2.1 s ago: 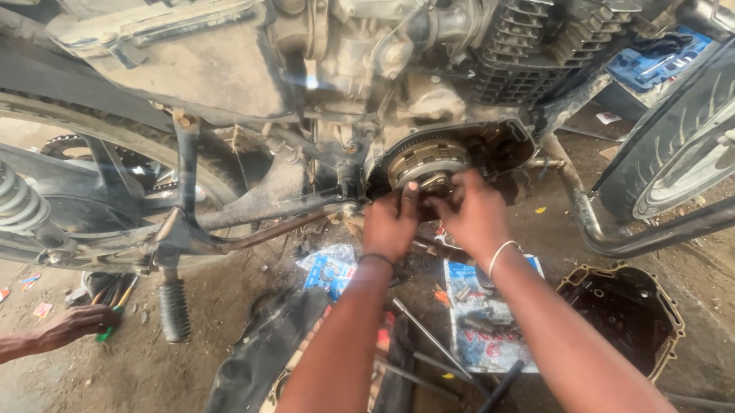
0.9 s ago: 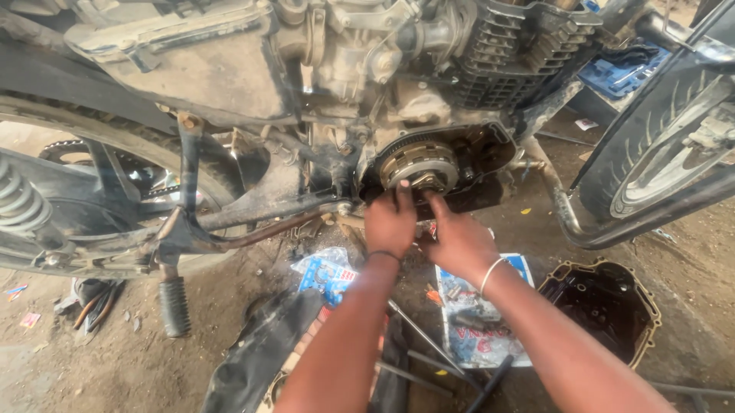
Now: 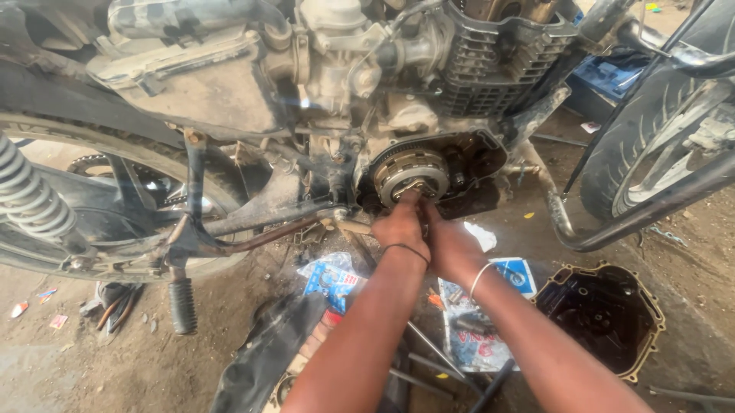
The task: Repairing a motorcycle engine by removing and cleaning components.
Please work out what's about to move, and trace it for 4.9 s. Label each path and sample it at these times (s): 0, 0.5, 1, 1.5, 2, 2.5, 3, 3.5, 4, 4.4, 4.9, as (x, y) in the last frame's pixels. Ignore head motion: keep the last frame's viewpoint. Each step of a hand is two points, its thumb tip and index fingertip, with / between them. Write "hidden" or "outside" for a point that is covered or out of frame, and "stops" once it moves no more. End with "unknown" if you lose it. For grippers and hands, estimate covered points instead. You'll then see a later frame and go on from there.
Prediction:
left hand: (414, 190)/(407, 198) (410, 196)/(405, 201) (405, 199)/(415, 199) (407, 204)/(416, 206) (412, 212)/(407, 214) (417, 204)/(405, 210) (416, 204)/(402, 207) (410, 201)/(405, 207) (410, 210)/(404, 207) (416, 204)/(399, 206) (409, 204)/(402, 204)
right hand: (423, 248)/(424, 196) (420, 254)/(420, 203) (419, 247)/(424, 193) (420, 255)/(424, 196) (425, 260)/(419, 199) (417, 254)/(422, 196) (414, 252)/(424, 195) stops

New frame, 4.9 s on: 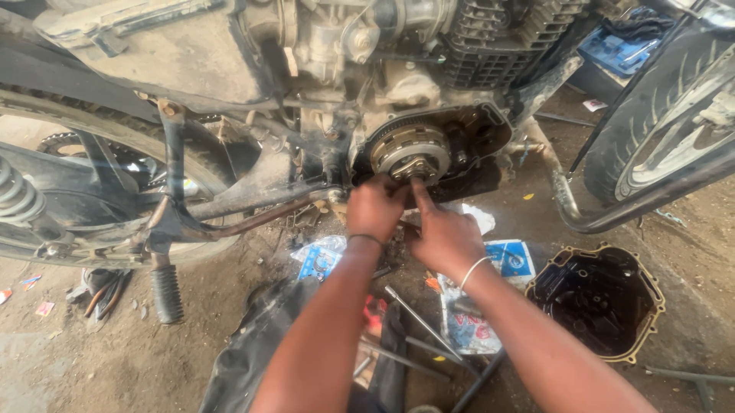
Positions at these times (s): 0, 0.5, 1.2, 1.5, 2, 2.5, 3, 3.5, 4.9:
right hand: (408, 235)/(420, 177) (408, 238)/(424, 178) (408, 238)/(419, 184) (404, 236)/(420, 177) (399, 238)/(422, 174) (401, 238)/(421, 175) (405, 235)/(422, 175) (411, 220)/(422, 183) (412, 215)/(430, 178)

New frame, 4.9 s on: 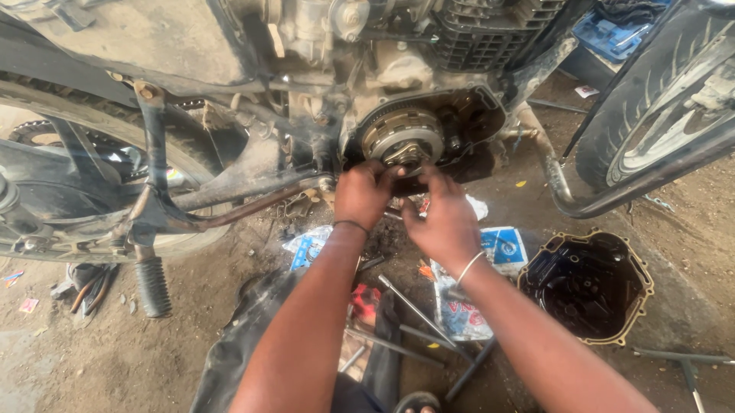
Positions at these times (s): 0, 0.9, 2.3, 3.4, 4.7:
right hand: (406, 204)/(424, 166) (401, 217)/(424, 158) (407, 219)/(426, 167) (428, 167)/(459, 136) (415, 173)/(437, 157)

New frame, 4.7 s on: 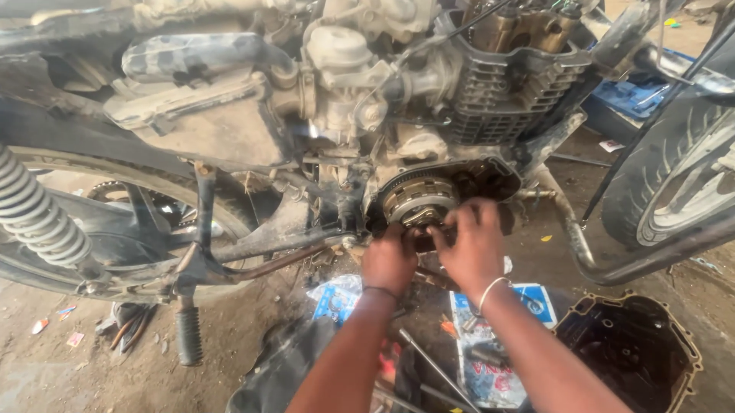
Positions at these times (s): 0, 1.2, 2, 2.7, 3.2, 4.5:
left hand: (411, 230)/(403, 236) (410, 249)/(412, 237) (412, 247)/(414, 236) (411, 249)/(413, 237) (413, 260)/(413, 247) (209, 317)/(189, 288)
right hand: (433, 230)/(454, 217) (429, 260)/(434, 228) (426, 271)/(426, 232) (423, 275)/(432, 222) (422, 286)/(430, 257) (411, 288)/(413, 280)

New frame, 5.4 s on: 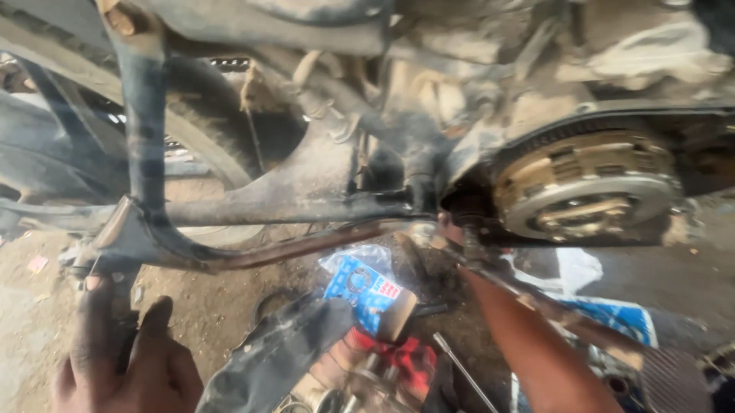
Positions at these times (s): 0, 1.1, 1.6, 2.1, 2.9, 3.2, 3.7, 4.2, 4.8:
left hand: (151, 341)/(157, 306) outside unknown

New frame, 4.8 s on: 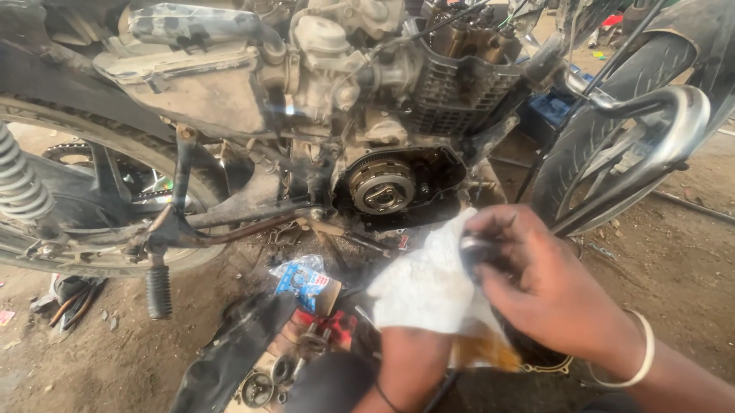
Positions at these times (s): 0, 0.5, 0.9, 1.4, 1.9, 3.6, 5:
small steel ball bearing: (477, 255) (429, 280) (460, 261) (481, 249) (530, 254) (499, 276) (426, 295)
white rag with orange patch: (434, 289) (399, 270) (414, 260) (425, 257) (414, 278) hidden hidden
left hand: (454, 301)/(449, 278) (408, 282)/(425, 285) (410, 272)/(432, 268) (387, 265)/(422, 264) (368, 268)/(406, 261) (411, 390)/(416, 367) (441, 324)/(430, 295)
right hand: (477, 279)/(471, 242) (422, 294)/(419, 246) (449, 276)/(450, 224) (481, 268)/(482, 218) (523, 271)/(536, 213) (501, 293)/(499, 240) (445, 326)/(412, 295)

